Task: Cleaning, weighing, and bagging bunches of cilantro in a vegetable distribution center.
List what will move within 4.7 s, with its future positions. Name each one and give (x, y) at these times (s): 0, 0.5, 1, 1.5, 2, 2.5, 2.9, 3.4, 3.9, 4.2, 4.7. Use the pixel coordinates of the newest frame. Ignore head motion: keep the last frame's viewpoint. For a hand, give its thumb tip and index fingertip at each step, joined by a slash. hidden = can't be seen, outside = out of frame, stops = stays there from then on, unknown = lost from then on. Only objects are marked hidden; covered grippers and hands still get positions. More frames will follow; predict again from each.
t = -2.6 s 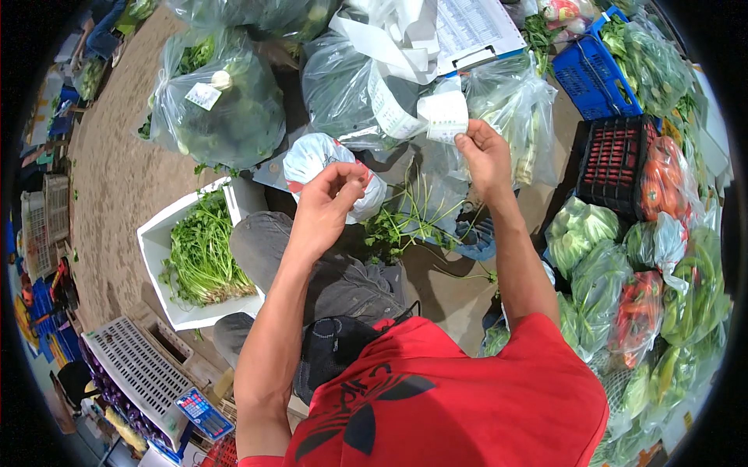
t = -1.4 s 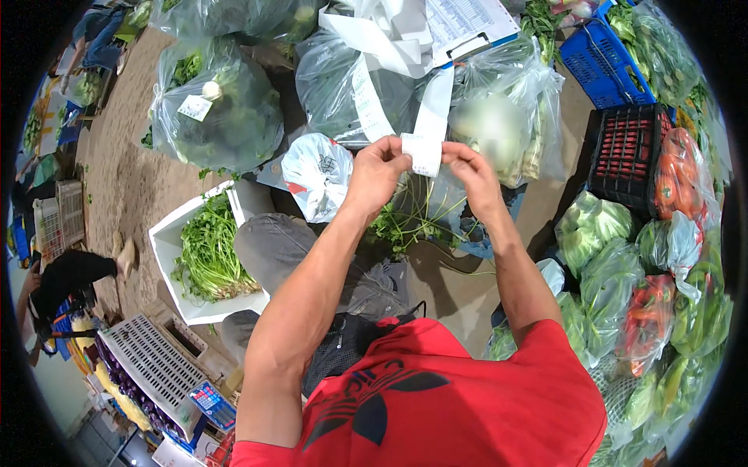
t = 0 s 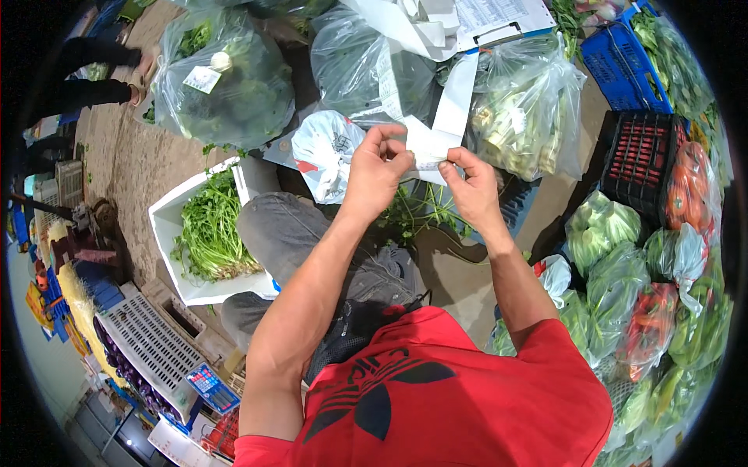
small knotted white plastic bag with red print: (327, 154) (327, 154) (327, 154) (327, 154) (327, 154) (313, 171) hidden outside stops
long white strip of printed labels: (446, 123) (450, 119) (453, 120) (462, 129) (456, 111) (450, 106) (450, 106) (450, 106) (450, 106) (443, 97) (450, 107)
small white sticker label: (428, 166) (374, 128) (319, 95) hidden hidden hidden hidden hidden hidden hidden hidden
left hand: (413, 156)/(407, 135) (423, 170)/(429, 155) (315, 101)/(316, 98) (328, 162)/(331, 130) (310, 169)/(279, 147) (241, 280)/(226, 266) (237, 332)/(229, 323) (222, 322)/(216, 316) (249, 263)/(234, 256) (245, 270)/(240, 267) (246, 269)/(245, 267)
right hand: (443, 167)/(440, 161) (441, 170)/(439, 162) (454, 160)/(453, 146) (469, 165)/(468, 153) (472, 153)/(480, 124) (322, 150)/(323, 141) unknown

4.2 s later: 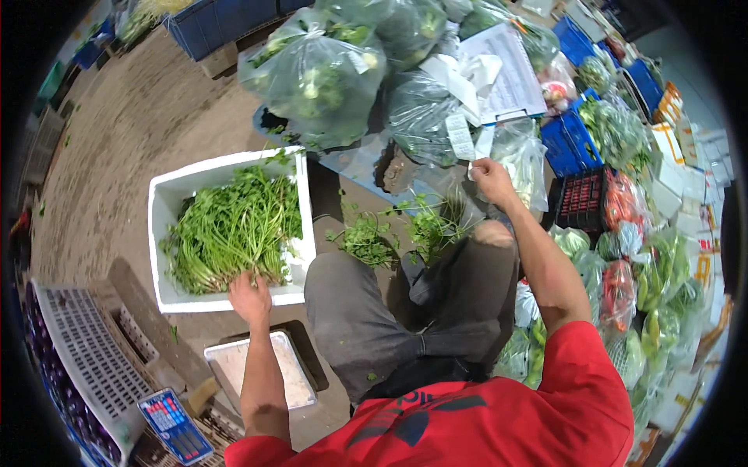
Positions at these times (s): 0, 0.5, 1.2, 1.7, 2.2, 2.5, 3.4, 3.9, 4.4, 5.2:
long white strip of printed labels: (482, 146) (481, 155) (471, 154) (468, 156) (461, 151) (464, 158) (481, 161) (494, 164) (491, 164) (467, 149)
blue clipboard with printed sheets: (505, 72) (505, 72) (505, 72) (542, 89) (548, 167) (480, 230) stops
orange pen: (519, 26) (519, 26) (519, 26) (519, 26) (519, 26) (501, 138) (495, 149) stops
left hand: (256, 279)/(249, 275) (254, 280)/(250, 279) (459, 160)/(457, 161) (443, 182)/(440, 180) (429, 178)/(427, 166) (437, 184)/(431, 159) (455, 173)/(460, 172) (483, 145)/(482, 147) (480, 153)/(480, 149) (449, 175)/(447, 169)
right hand: (472, 171)/(474, 164) (479, 166)/(481, 170) (489, 144)/(488, 141) (592, 91)/(589, 91) (555, 120)/(549, 115) (515, 126)/(517, 119) (482, 182)/(476, 167) (492, 191)/(487, 178) (497, 192)/(486, 179) (480, 148)/(464, 143)

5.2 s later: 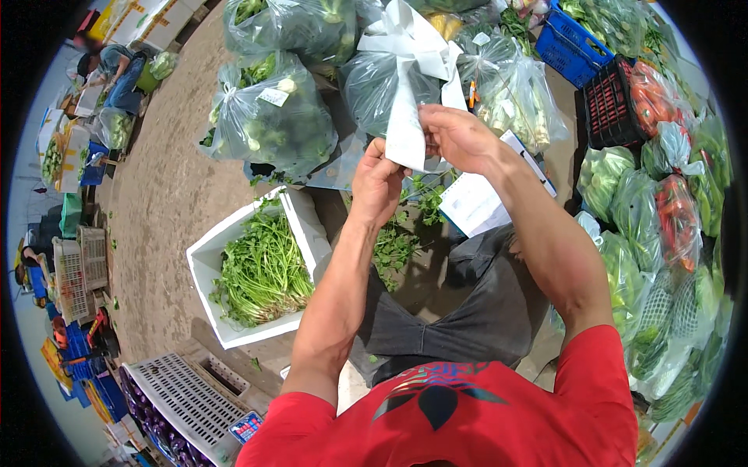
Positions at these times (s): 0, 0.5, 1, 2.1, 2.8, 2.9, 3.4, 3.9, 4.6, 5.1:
long white strip of printed labels: (404, 123) (415, 133) (416, 139) (429, 142) (425, 144) (427, 145) (425, 146) (426, 147) (425, 143) (439, 133)
left hand: (400, 159)/(393, 155) (406, 170)/(404, 164) (416, 178)/(415, 169) (431, 187)/(424, 163) (429, 188)/(423, 167) (428, 189)/(423, 168) (427, 192)/(421, 172) (426, 190)/(422, 172) (423, 196)/(423, 181) (364, 219)/(353, 202)
right hand: (422, 113)/(411, 113) (423, 125)/(427, 94) (430, 124)/(427, 97) (436, 122)/(441, 93) (438, 128)/(440, 103) (437, 129)/(439, 106) (431, 130)/(430, 121) (434, 126)/(432, 127) (431, 119)/(432, 122) (446, 121)/(446, 121)

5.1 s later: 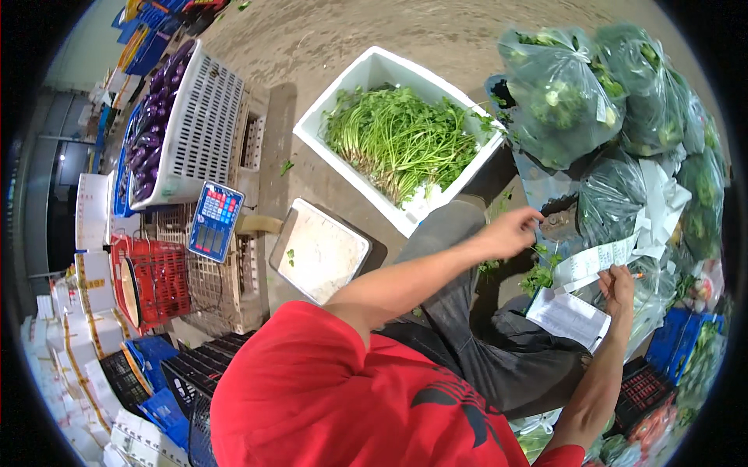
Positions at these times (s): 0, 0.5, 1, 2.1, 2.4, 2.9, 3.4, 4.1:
long white strip of printed labels: (600, 259) (598, 262) (601, 269) (613, 268) stops
bunch of cilantro: (392, 138) (392, 138) (392, 138) (399, 135) (388, 125) (402, 110) (407, 123) (296, 50)
left hand: (527, 233)/(535, 215) (398, 146)/(369, 129) (427, 171)/(431, 156) (400, 170)/(382, 154) (398, 161)/(385, 156) (399, 126)/(382, 105) (406, 138)/(394, 121) (241, 93)/(240, 79)
right hand: (613, 264)/(612, 264) (606, 266)/(605, 268) (606, 272)/(604, 275) (614, 288)/(614, 284) (593, 284)/(593, 276) (572, 267)/(572, 256) (416, 182)/(405, 171) (425, 176)/(425, 157)

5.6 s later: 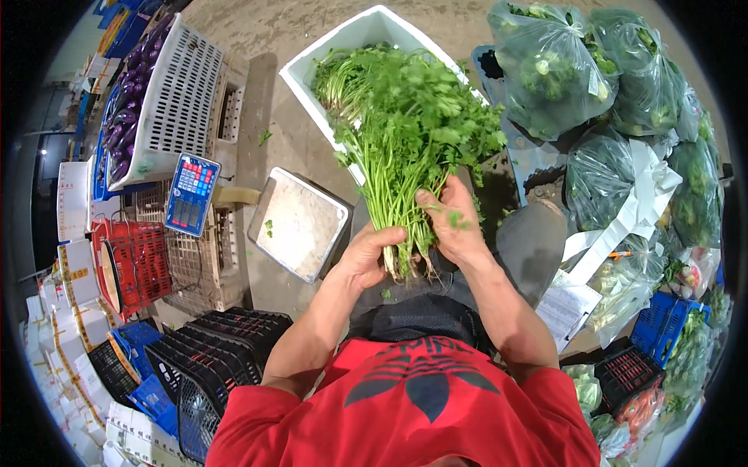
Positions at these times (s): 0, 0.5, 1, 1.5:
bunch of cilantro: (411, 152) (415, 165) (422, 167) (417, 172)
left hand: (398, 225)/(413, 211) (388, 224)/(431, 219) (411, 236)/(444, 232) (400, 228)/(429, 225)
right hand: (417, 188)/(419, 175) (430, 207)/(430, 192) (450, 181)/(459, 176) (488, 246)/(485, 238)

